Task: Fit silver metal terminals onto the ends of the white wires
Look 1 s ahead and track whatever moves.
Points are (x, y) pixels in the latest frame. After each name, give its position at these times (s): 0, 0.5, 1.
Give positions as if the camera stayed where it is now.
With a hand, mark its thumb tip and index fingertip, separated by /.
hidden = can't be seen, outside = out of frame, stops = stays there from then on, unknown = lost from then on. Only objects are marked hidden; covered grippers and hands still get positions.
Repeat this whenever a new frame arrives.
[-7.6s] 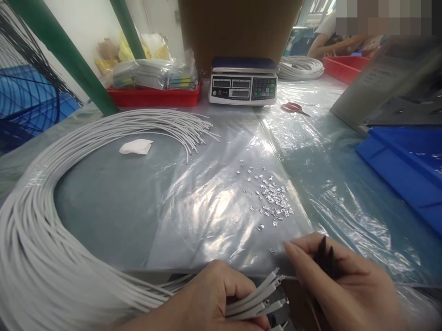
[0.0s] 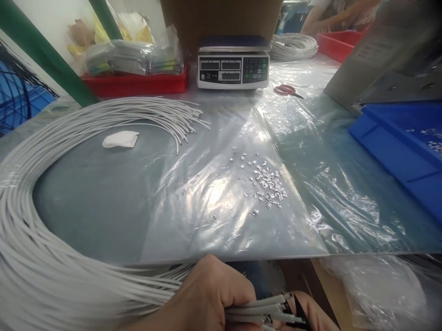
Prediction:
bundle of white wires: (41, 267) (43, 264) (29, 270)
left hand: (265, 328)/(228, 328) (245, 310)/(230, 318) (276, 327)/outside

